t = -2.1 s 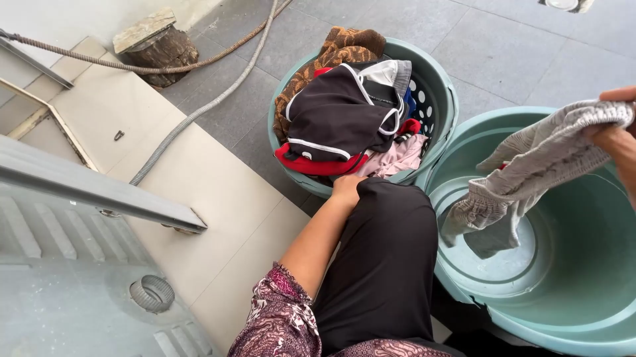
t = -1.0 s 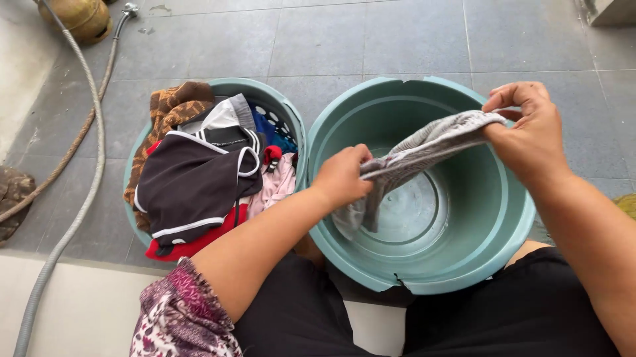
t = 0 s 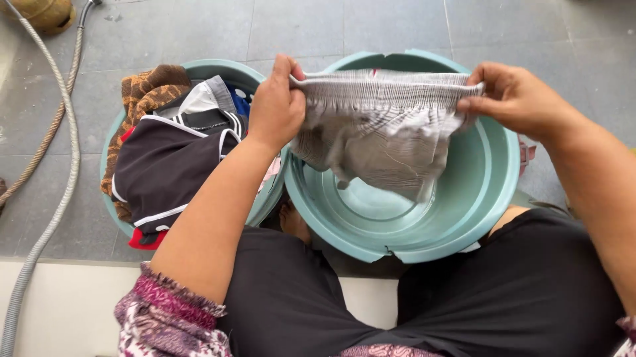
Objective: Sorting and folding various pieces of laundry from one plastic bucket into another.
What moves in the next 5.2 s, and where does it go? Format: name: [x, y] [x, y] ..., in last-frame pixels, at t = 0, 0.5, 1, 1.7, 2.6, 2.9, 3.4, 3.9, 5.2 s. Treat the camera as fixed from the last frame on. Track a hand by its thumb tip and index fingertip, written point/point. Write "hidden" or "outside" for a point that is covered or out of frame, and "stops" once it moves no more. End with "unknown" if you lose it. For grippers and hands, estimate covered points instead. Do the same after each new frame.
grey striped shorts: [383, 124] [395, 139] [392, 179] [396, 140] [385, 156] [381, 152] [382, 161] [381, 132] [412, 132]
left hand: [290, 95]/[297, 78] [315, 135]/[334, 125] [354, 133]/[373, 141] [375, 133]/[381, 109] [353, 125]/[379, 115] [351, 126]/[375, 117] [374, 135]/[387, 113] [334, 98]/[347, 77] [373, 159]/[368, 136]
right hand: [465, 107]/[466, 95] [477, 106]/[456, 78] [424, 156]/[412, 139] [418, 124]/[426, 106] [394, 157]/[403, 143] [390, 151]/[395, 137] [396, 165]/[398, 140] [421, 139]/[413, 136] [424, 117]/[425, 90]

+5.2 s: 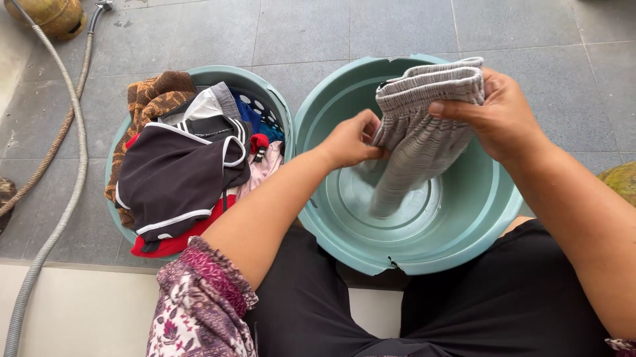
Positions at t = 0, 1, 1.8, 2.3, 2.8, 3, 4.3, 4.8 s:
grey striped shorts: [422, 129] [460, 110] [427, 111] [402, 135] [396, 134] [405, 133] [409, 112] [418, 118]
left hand: [384, 158]/[378, 135] [355, 136]/[368, 124] [439, 179]/[406, 101] [407, 153]/[408, 150] [389, 135]/[388, 123] [385, 136]/[377, 129] [388, 123]/[368, 96] [369, 121]/[361, 95]
right hand: [436, 113]/[436, 86] [526, 64]/[538, 33] [419, 95]/[453, 74] [447, 77]/[456, 70] [425, 106]/[429, 94] [428, 105]/[435, 91] [456, 103]/[454, 74] [460, 88]/[466, 75]

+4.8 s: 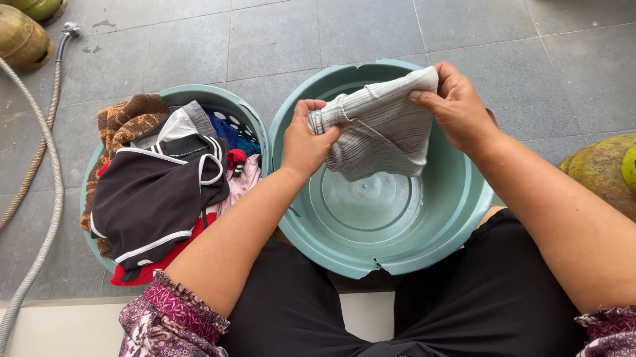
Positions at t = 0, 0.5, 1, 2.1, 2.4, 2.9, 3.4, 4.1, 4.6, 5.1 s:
grey striped shorts: [380, 127] [375, 134] [377, 130] [312, 152] [293, 156] [313, 153] [309, 182] [350, 151] [311, 135] [339, 142]
left hand: [334, 132]/[323, 108] [323, 117]/[330, 122] [368, 159]/[357, 123] [330, 111]/[344, 114] [333, 117]/[296, 94] [357, 141]/[335, 110] [352, 130]/[346, 126] [340, 143]/[309, 111] [341, 117]/[328, 113] [348, 134]/[346, 124]
right hand: [415, 96]/[419, 83] [423, 78]/[430, 69] [436, 72]/[448, 67] [398, 125]/[419, 55] [389, 117]/[389, 75] [380, 133]/[381, 94] [394, 120]/[394, 113] [397, 130]/[400, 112] [350, 177]/[347, 152] [404, 95]/[372, 106]

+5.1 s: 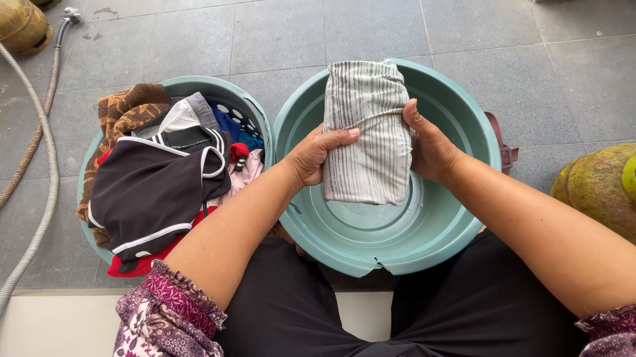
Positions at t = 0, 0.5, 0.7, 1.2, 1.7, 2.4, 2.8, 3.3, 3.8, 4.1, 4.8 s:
grey striped shorts: [368, 132] [365, 134] [360, 130] [358, 128] [332, 134] [334, 167] [330, 182] [325, 202] stops
pink long-sleeved shirt: [244, 172] [244, 172] [244, 172] [244, 172] [244, 172] [244, 172] [244, 172] [244, 172] [244, 172] [259, 178] [204, 138]
left hand: [355, 132]/[353, 121] [353, 136]/[354, 122] [353, 130]/[348, 117] [354, 129]/[350, 117] [352, 125]/[341, 108] [313, 138]/[291, 122] [301, 142]/[279, 125] [300, 151]/[285, 130] [259, 176]/[262, 171] [266, 198]/[266, 193] [227, 117]/[249, 104]
right hand: [414, 94]/[380, 105] [442, 71]/[378, 92] [423, 84]/[388, 100] [435, 77]/[379, 104] [385, 124]/[382, 120] [358, 163]/[362, 150] [350, 183]/[356, 171] [334, 177]/[329, 165] [289, 180]/[280, 172] [286, 196]/[276, 186] [279, 172]/[282, 143]

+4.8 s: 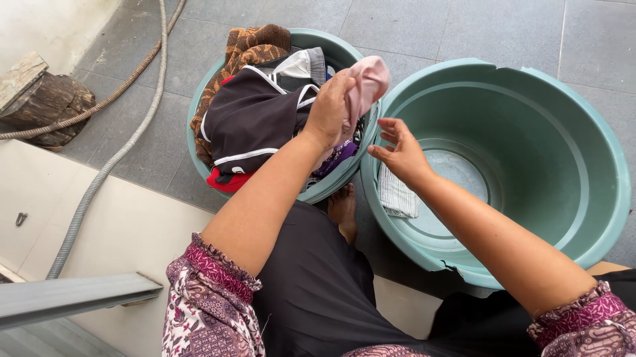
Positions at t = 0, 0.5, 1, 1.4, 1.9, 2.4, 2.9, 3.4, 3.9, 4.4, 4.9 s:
pink long-sleeved shirt: [362, 91] [423, 123] [500, 114] [467, 127] [522, 131] [541, 181] [552, 182] [538, 177] [533, 181] [557, 178] [566, 182]
left hand: [346, 80]/[370, 74] [397, 97]/[407, 78] [359, 106]/[365, 112] [402, 81]/[420, 89] [471, 65]/[503, 54] [551, 122]/[529, 101] [527, 103]/[533, 98] [524, 150]/[539, 116] [508, 134]/[527, 117] [497, 130]/[507, 129] [494, 164]/[475, 154]
right hand: [368, 151]/[378, 123] [428, 117]/[421, 93] [532, 90]/[534, 81] [545, 140]/[535, 121] [496, 182]/[523, 115] [541, 117]/[540, 118] [510, 155]/[524, 126] [528, 129]/[532, 130] [543, 124]/[549, 130] [546, 128]/[549, 131] [572, 125]/[578, 126]

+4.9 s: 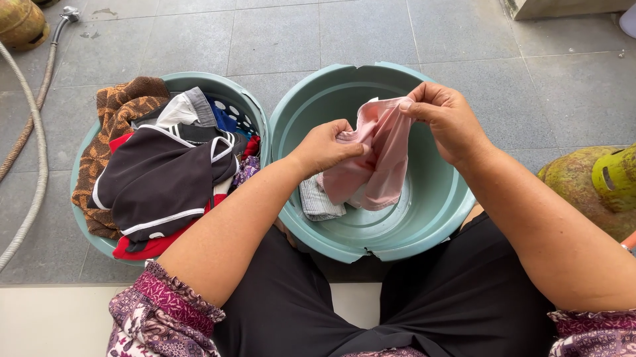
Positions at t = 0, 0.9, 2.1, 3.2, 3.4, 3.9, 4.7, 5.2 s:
pink long-sleeved shirt: [376, 157] [378, 138] [374, 157] [379, 129] [377, 141] [379, 136] stops
left hand: [366, 153]/[353, 149] [303, 141]/[313, 129] [319, 147]/[309, 156] [293, 104]/[314, 105] [288, 106]/[310, 104] [285, 99]/[309, 96] [294, 99]/[290, 97] [304, 91]/[303, 103]
right hand: [400, 108]/[404, 108] [471, 80]/[468, 78] [436, 115]/[435, 108] [466, 79]/[464, 67] [448, 88]/[444, 74] [460, 80]/[456, 67] [453, 86]/[463, 72] [465, 80]/[469, 67]

